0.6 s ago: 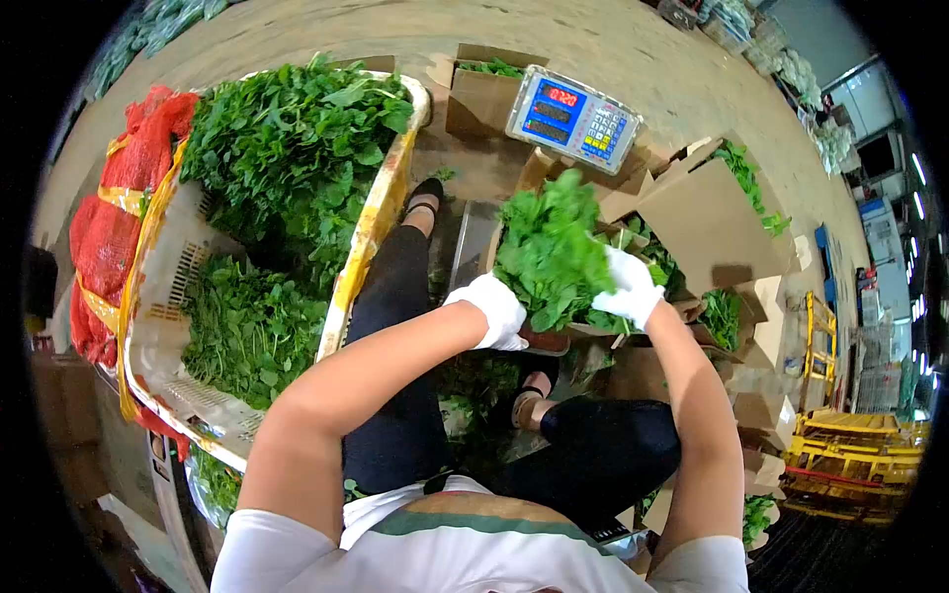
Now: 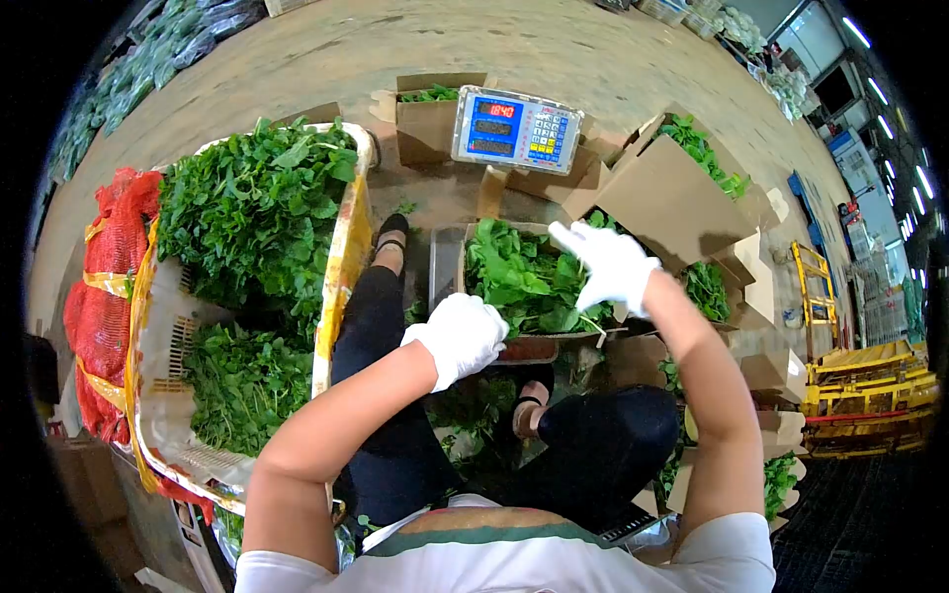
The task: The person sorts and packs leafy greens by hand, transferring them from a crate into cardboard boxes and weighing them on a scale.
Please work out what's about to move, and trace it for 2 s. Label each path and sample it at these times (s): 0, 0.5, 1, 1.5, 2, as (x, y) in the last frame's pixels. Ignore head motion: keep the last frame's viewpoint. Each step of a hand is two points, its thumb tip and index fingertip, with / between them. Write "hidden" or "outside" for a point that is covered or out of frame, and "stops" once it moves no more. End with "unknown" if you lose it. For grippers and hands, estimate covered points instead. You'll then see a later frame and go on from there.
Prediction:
left hand: (498, 352)/(489, 341) (535, 291)/(539, 273) (513, 304)/(512, 292) (404, 264)/(408, 238) (276, 408)/(265, 415)
right hand: (586, 302)/(561, 226) (584, 319)/(582, 241) (543, 281)/(552, 296) (618, 243)/(615, 252) (577, 284)/(571, 259)

